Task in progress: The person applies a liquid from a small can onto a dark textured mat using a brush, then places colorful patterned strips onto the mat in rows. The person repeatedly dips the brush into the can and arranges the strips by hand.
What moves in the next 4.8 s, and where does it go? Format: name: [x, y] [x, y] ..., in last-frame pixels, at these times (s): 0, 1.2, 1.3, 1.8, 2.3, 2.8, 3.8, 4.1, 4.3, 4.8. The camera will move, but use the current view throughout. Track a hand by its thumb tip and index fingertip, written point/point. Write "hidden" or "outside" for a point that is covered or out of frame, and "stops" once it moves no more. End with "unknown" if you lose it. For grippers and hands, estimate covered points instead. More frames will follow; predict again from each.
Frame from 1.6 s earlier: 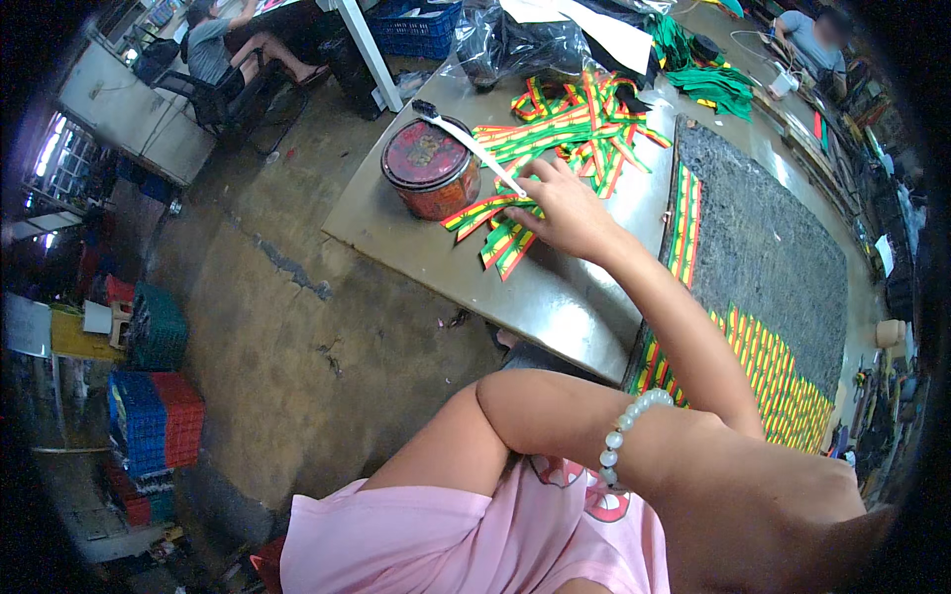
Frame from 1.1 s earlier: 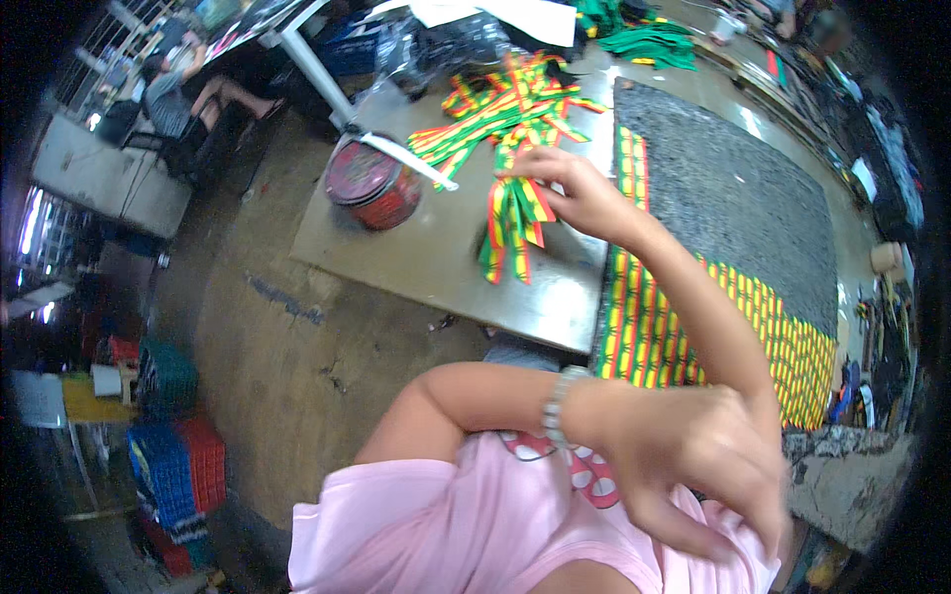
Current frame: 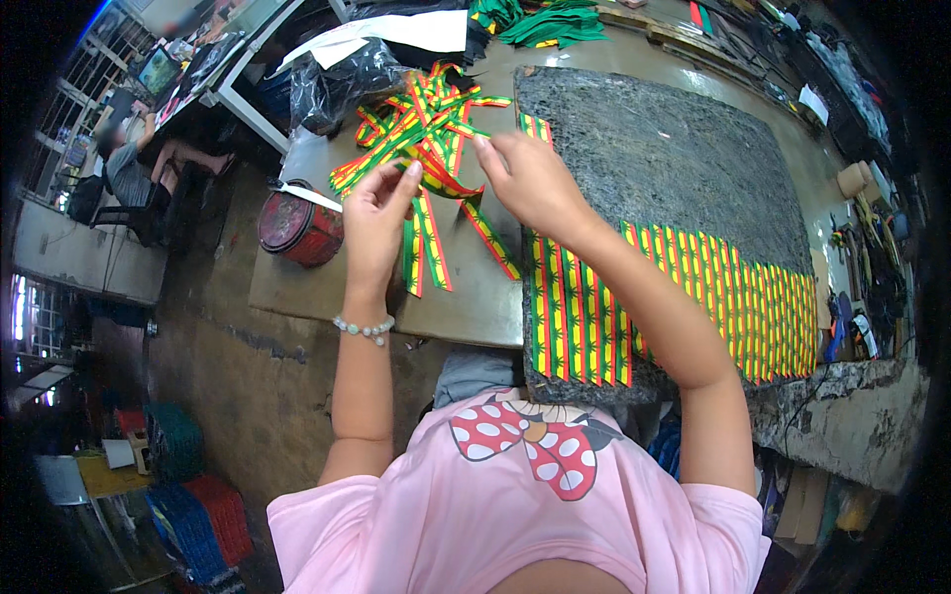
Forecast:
red-yellow-green patterned strip: [441, 172] [573, 170] [571, 170] [570, 170] [580, 159] [577, 175] [584, 176] [582, 168] [577, 171] [575, 175]
left hand: [419, 165]/[418, 166] [559, 127]/[544, 117] [559, 127]/[543, 118] [558, 131]/[543, 121] [570, 118]/[554, 114] [562, 121]/[556, 113] [566, 128]/[562, 116] [563, 118]/[554, 108] stops
right hand: [460, 159]/[484, 154] [577, 195]/[586, 173] [576, 195]/[586, 174] [571, 193]/[583, 172] [596, 183]/[597, 174] [590, 206]/[593, 193] [598, 205]/[601, 196] [594, 204]/[596, 193] [587, 204]/[591, 189] [587, 208]/[589, 203]

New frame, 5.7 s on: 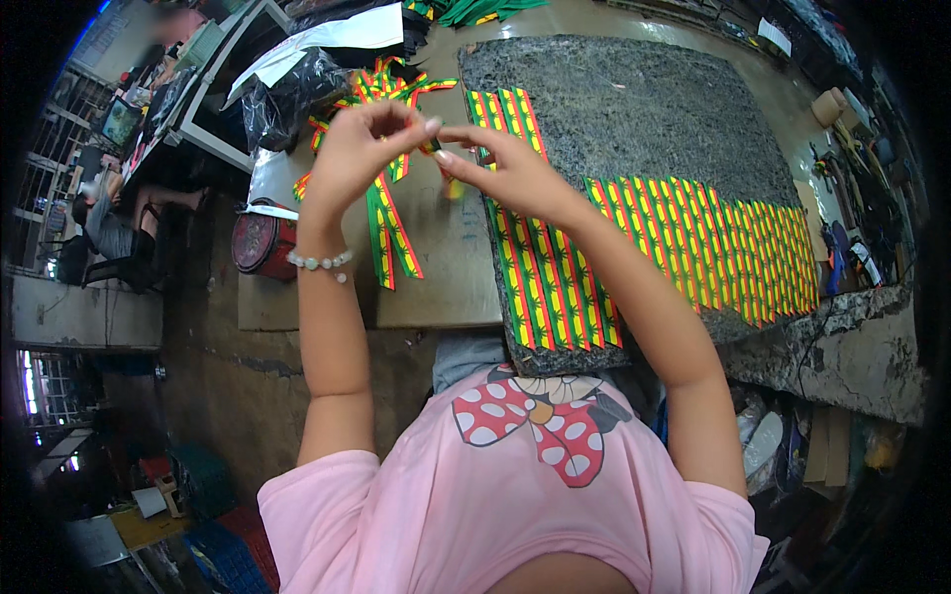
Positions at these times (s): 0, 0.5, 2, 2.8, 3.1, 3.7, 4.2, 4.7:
red-yellow-green patterned strip: [443, 160] [490, 48] [335, 150] [573, 107] [560, 126] [550, 142] stops
left hand: [426, 128]/[418, 129] [405, 41]/[416, 43] [250, 32]/outside [546, 35]/[546, 28] [539, 78]/[531, 75] [535, 93]/[528, 89] stops
right hand: [446, 163]/[444, 134] [541, 76]/[509, 106] [553, 196]/[553, 186] [588, 124]/[571, 112] [585, 154]/[582, 141] [569, 169]/[567, 168] [568, 169]/[567, 168] [568, 160]/[566, 160]

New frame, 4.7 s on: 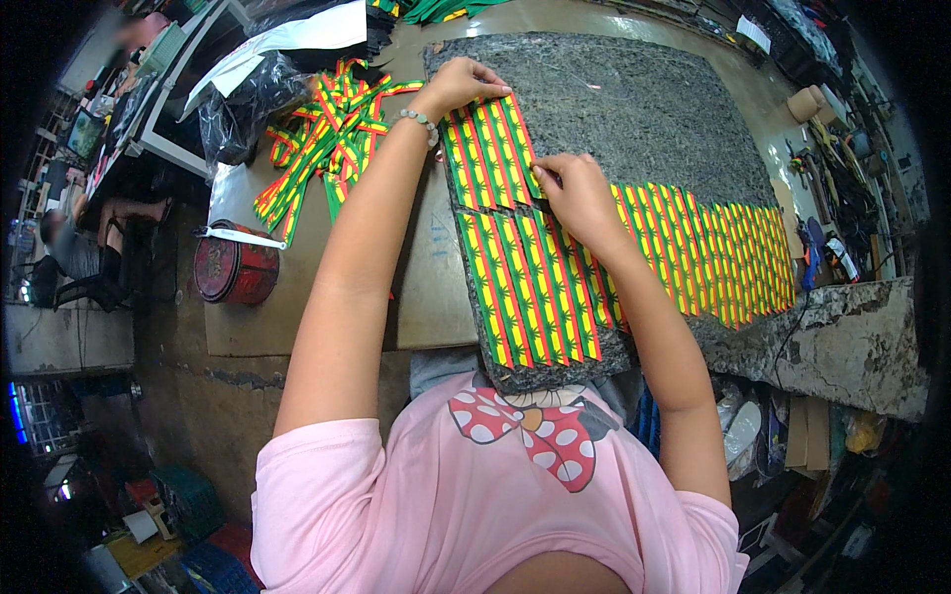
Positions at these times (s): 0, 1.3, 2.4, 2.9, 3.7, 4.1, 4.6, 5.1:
red-yellow-green patterned strip: hidden [358, 248] [506, 130] [541, 144] stops
red-yellow-green patterned strip: hidden hidden hidden hidden hidden hidden [345, 247] [597, 84]
left hand: [505, 93]/[495, 92] [360, 239]/[335, 232] [477, 70]/[473, 73] [519, 91]/[505, 87] [513, 97]/[501, 90] [414, 79]/[411, 64] [346, 194]/[328, 199] [580, 19]/[568, 11]
right hand: [541, 166]/[539, 166] [526, 155]/[526, 145] [517, 170]/[506, 160] [558, 172]/[561, 162] [549, 180]/[554, 169] [562, 152]/[569, 155] [529, 167]/[537, 178] [588, 99]/[572, 84]

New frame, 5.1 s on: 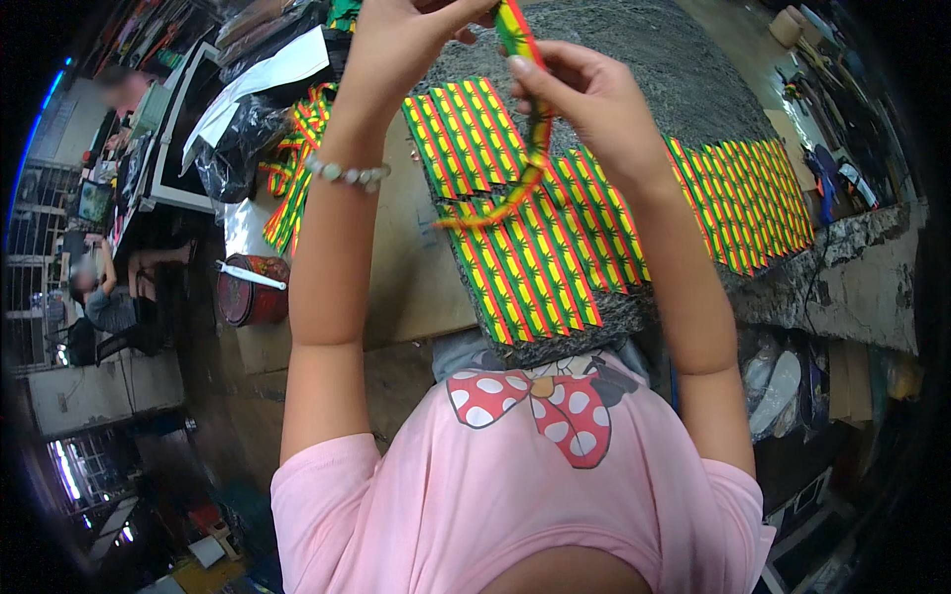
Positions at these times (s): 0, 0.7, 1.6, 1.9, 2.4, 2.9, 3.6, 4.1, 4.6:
red-yellow-green patterned strip: [523, 52] [506, 48] [527, 107] [520, 121] stops
red-yellow-green patterned strip: [523, 186] [706, 238] [706, 238] [706, 238] [706, 238] [693, 264] [688, 269] [691, 265] [708, 173]
left hand: outside outside [497, 64]/[490, 62] [493, 75]/[482, 73] [494, 75]/[481, 73] [516, 50]/[512, 36] [715, 221]/[714, 204] [715, 216]/[714, 207] [702, 182]/[703, 152]
right hand: [512, 71]/[502, 60] [599, 118]/[590, 117] [548, 141]/[549, 126] [545, 148]/[545, 140] [537, 154]/[545, 156] [705, 202]/[719, 215] [695, 240]/[716, 229] [701, 296]/[687, 274] [708, 177]/[700, 168]

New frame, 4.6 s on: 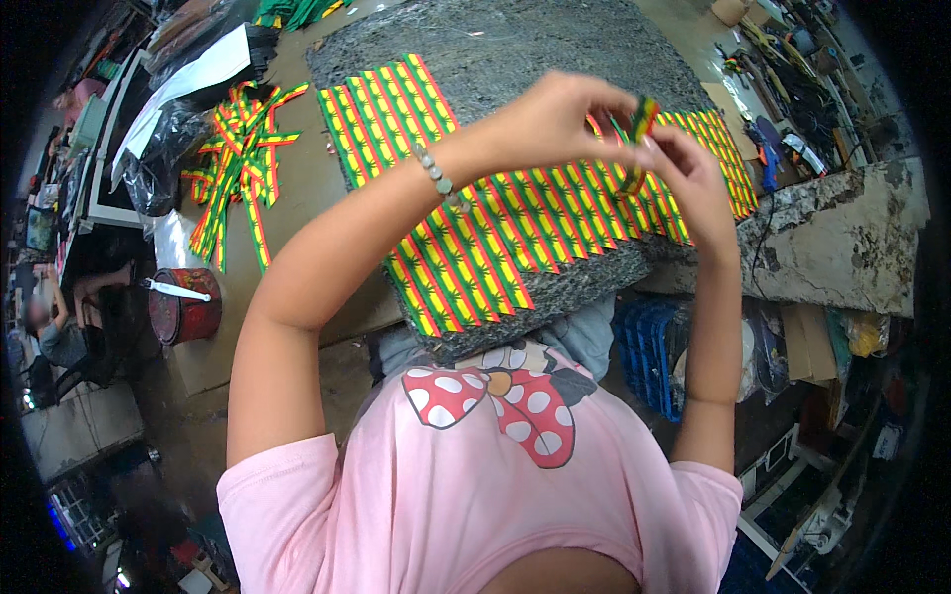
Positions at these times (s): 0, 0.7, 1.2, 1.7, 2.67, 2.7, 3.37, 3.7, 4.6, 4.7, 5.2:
red-yellow-green patterned strip: [639, 141] [466, 92] [458, 102] stops
red-yellow-green patterned strip: hidden hidden hidden hidden [254, 138] [256, 114] [490, 54] [477, 99] [473, 99] stops
left hand: [632, 151]/[633, 121] [446, 44]/[435, 44] [435, 58]/[426, 55] [372, 43]/[374, 26] [278, 97]/[274, 91] [272, 83]/[267, 76] [461, 3]/[457, 0] [448, 56]/[437, 52] [446, 56]/[435, 53] [445, 57]/[434, 53] [322, 58]/[319, 51]
right hand: [639, 147]/[631, 139] [492, 125]/[490, 118] [486, 133]/[490, 129] [485, 133]/[489, 129] [587, 41]/[568, 37] [587, 29]/[570, 23] [518, 86]/[516, 71] [504, 130]/[508, 115] [494, 132]/[497, 125] [494, 134]/[497, 126] [498, 123]/[508, 108]

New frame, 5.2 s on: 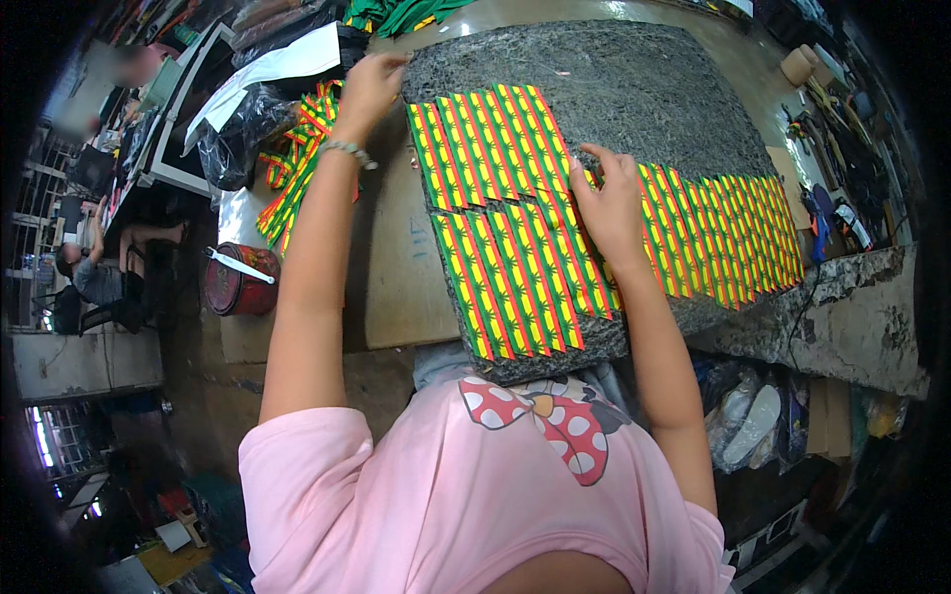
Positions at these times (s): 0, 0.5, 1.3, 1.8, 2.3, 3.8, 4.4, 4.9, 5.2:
red-yellow-green patterned strip: hidden [358, 147] [589, 55] [578, 97] [571, 133] stops
red-yellow-green patterned strip: hidden hidden hidden hidden hidden [335, 122] [404, 53] [630, 85] [643, 123]
left hand: [412, 71]/[409, 63] [362, 99]/[356, 97] [551, 62]/[559, 36] [537, 61]/[545, 55] [544, 88]/[539, 85] [352, 121]/[354, 105] [396, 40]/[393, 29] [517, 118]/[520, 90] [610, 91]/[608, 74]
right hand: [575, 166]/[585, 152] [630, 151]/[619, 149] [584, 51]/[597, 29] [614, 142]/[606, 146] [591, 175]/[592, 162] [601, 154]/[606, 144] [602, 115]/[615, 67] [694, 86]/[683, 76] [639, 101]/[627, 91]

